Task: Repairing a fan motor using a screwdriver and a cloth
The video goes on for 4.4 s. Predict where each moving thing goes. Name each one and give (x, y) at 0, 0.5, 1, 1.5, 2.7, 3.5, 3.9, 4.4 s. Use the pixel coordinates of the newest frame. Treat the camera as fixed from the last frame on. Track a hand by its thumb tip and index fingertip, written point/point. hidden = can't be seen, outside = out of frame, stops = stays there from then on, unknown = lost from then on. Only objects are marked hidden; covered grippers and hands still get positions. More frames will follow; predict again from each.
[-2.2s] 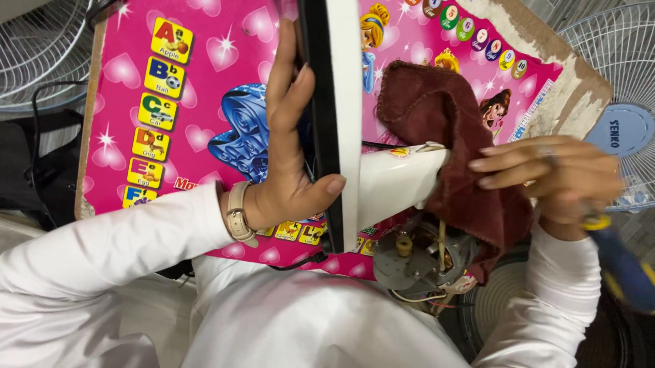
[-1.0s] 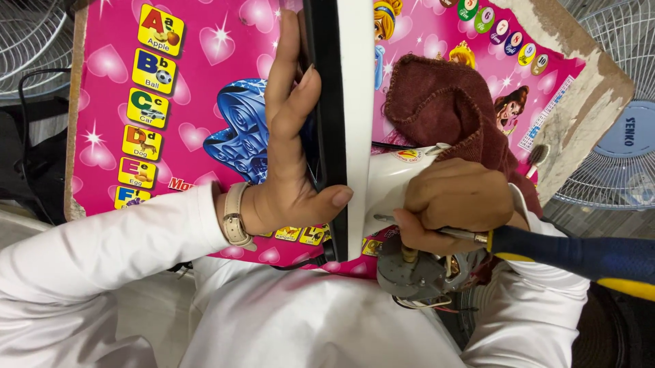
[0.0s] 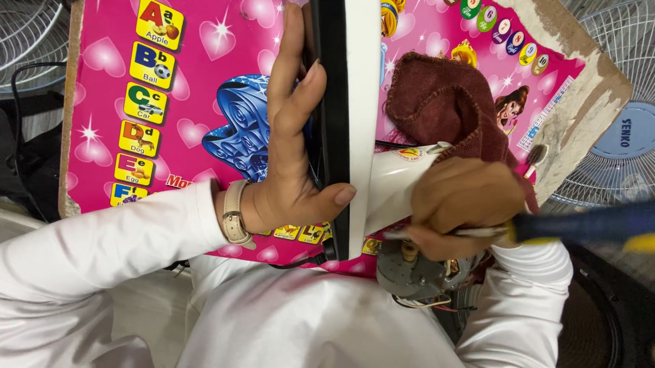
blue and yellow screwdriver: (530, 228) (491, 268) (488, 270) (487, 270) (488, 269) (498, 279) (654, 298) (652, 343)
white fan base with neck and motor: (362, 169) (354, 168) (366, 150) (376, 135) (368, 142) (436, 218) (414, 267) (449, 269)
left hand: (360, 182)/(329, 69) (357, 183)/(325, 70) (352, 187)/(317, 79) (350, 192)/(318, 79) (351, 191)/(321, 80) (354, 189)/(325, 72) (350, 200)/(320, 85) (419, 240)/(431, 240)
right hand: (411, 235)/(448, 237) (373, 241)/(410, 248) (369, 245)/(411, 248) (367, 248)/(417, 249) (370, 249)/(413, 249) (379, 256)/(411, 262) (493, 308)/(512, 303) (566, 295)/(573, 290)

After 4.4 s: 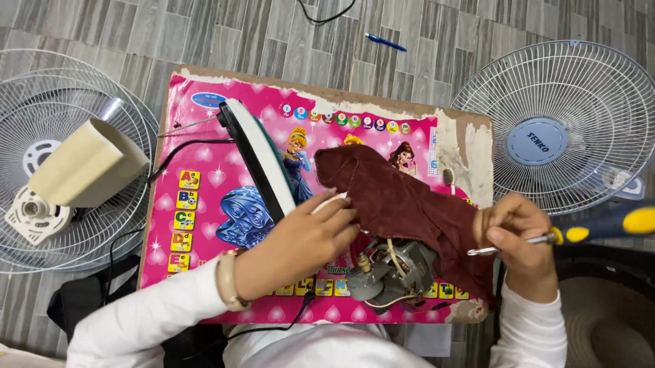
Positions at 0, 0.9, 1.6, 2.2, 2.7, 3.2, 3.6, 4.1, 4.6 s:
blue and yellow screwdriver: (571, 234) (527, 265) (522, 260) (520, 261) (522, 262) (517, 256) (517, 251) (514, 248) (511, 247)
maroon cloth: (404, 204) (409, 206) (404, 205) (403, 204) (397, 198) (386, 200) stops
white fan base with neck and motor: (283, 199) (304, 183) (299, 170) (299, 170) (304, 220) (278, 210) stops
left hand: (344, 232)/(352, 229) (332, 242)/(339, 228) (329, 249)/(336, 231) (339, 234)/(341, 224) (334, 193)/(339, 187) (337, 216)/(338, 212) (334, 229)/(346, 208) stops
right hand: (492, 233)/(497, 228) (478, 232)/(476, 237) (474, 228)/(471, 233) (473, 228)/(468, 234) (485, 233)/(483, 236) (482, 226)/(480, 229) (481, 223)/(479, 225) (478, 220)/(475, 223) (476, 221)/(473, 224)

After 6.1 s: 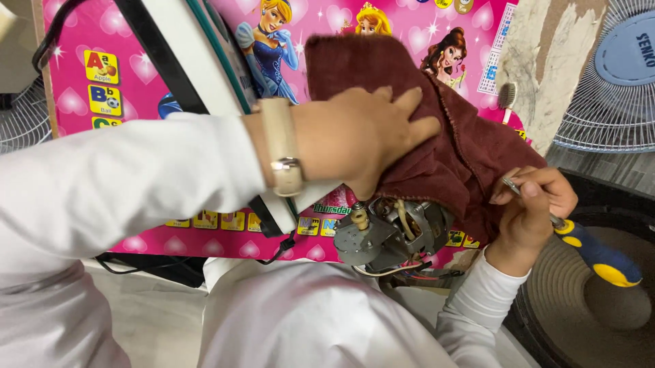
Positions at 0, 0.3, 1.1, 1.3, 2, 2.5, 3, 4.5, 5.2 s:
blue and yellow screwdriver: (571, 233) (568, 237) (584, 258) (566, 232) (468, 201) (462, 204) (464, 206) (465, 205) (528, 124)
maroon cloth: (440, 148) (450, 146) (461, 120) (403, 81) stops
white fan base with neck and motor: (241, 107) (241, 107) (241, 107) (241, 107) (235, 131) stops
left hand: (349, 189)/(419, 133) (372, 181)/(425, 138) (429, 73)/(435, 31) (356, 205)/(363, 113) (321, 201)/(362, 107) stops
right hand: (529, 185)/(522, 184) (525, 193)/(518, 188) (512, 210)/(535, 211) (444, 225)/(484, 226) (375, 162)/(406, 186) (371, 166)/(408, 186) (372, 164)/(410, 185) (375, 166)/(408, 186) (440, 148)/(463, 151)

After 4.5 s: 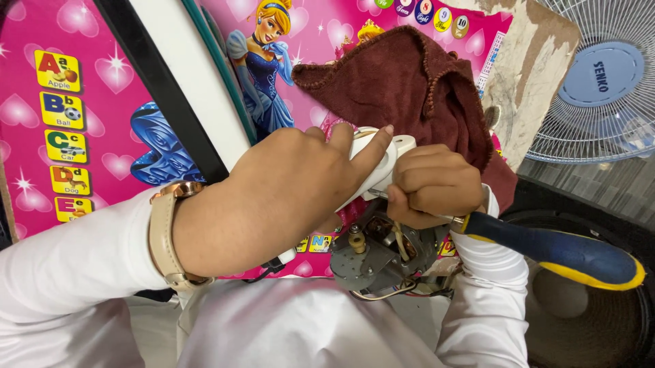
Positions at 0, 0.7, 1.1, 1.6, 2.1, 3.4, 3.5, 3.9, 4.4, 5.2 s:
blue and yellow screwdriver: (485, 227) (548, 152) (529, 150) (528, 156) (526, 166) (535, 120) (531, 129) (526, 155) (522, 149) (520, 149)
white fan base with neck and motor: (244, 145) (246, 144) (247, 141) (251, 135) (250, 133) (246, 137) (246, 137) (242, 140) stops
right hand: (392, 182)/(426, 205) (460, 169)/(479, 172) (423, 160)/(458, 157) (418, 155)/(469, 167) (416, 161)/(467, 174) (469, 118)/(461, 127) (458, 130)/(457, 131) (419, 154)/(457, 164) stops

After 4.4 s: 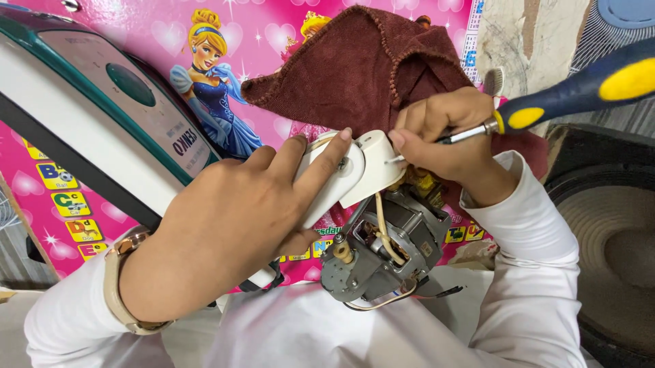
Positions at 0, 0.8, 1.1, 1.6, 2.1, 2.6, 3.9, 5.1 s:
blue and yellow screwdriver: (520, 114) (516, 115) (514, 112) (512, 115) (567, 56) (570, 159) (567, 166) (506, 179)
maroon cloth: (377, 78) (377, 78) (377, 78) (377, 78) (377, 78) (426, 130) (418, 144) (402, 99)
white fan base with neck and motor: (203, 164) (203, 163) (203, 165) (200, 176) (201, 180) (226, 215) stops
left hand: (310, 230)/(337, 123) (310, 225)/(336, 123) (310, 223)/(335, 125) (308, 239)/(332, 129) (331, 223)/(369, 144) (402, 69)/(388, 48) (359, 158)/(372, 141) (339, 131)/(349, 108)
right hand: (394, 139)/(439, 147) (393, 142)/(438, 147) (393, 136)/(435, 138) (390, 146)/(435, 148) (459, 33)/(444, 54) (544, 57)/(523, 72) (488, 111)/(487, 123) (382, 137)/(416, 159)

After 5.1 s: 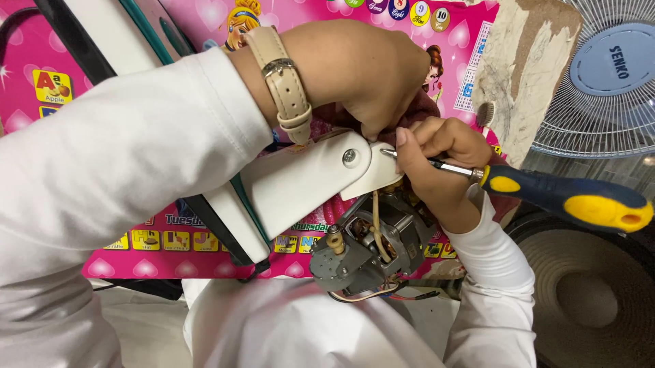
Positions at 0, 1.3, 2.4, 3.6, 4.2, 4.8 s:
blue and yellow screwdriver: (501, 180) (499, 168) (504, 129) (523, 154) (542, 157) (508, 126)
maroon cloth: (422, 108) (420, 106) (427, 106) (436, 128) (395, 199) (405, 166)
left hand: (366, 128)/(375, 110) (368, 127)/(380, 108) (360, 135)/(369, 127) (374, 177)/(398, 141) (394, 193)/(376, 185) (370, 162)/(371, 145)
right hand: (401, 137)/(429, 158) (399, 134)/(430, 151) (403, 132)/(435, 142) (419, 136)/(443, 161) (510, 100)/(501, 120) (460, 81)/(453, 102)

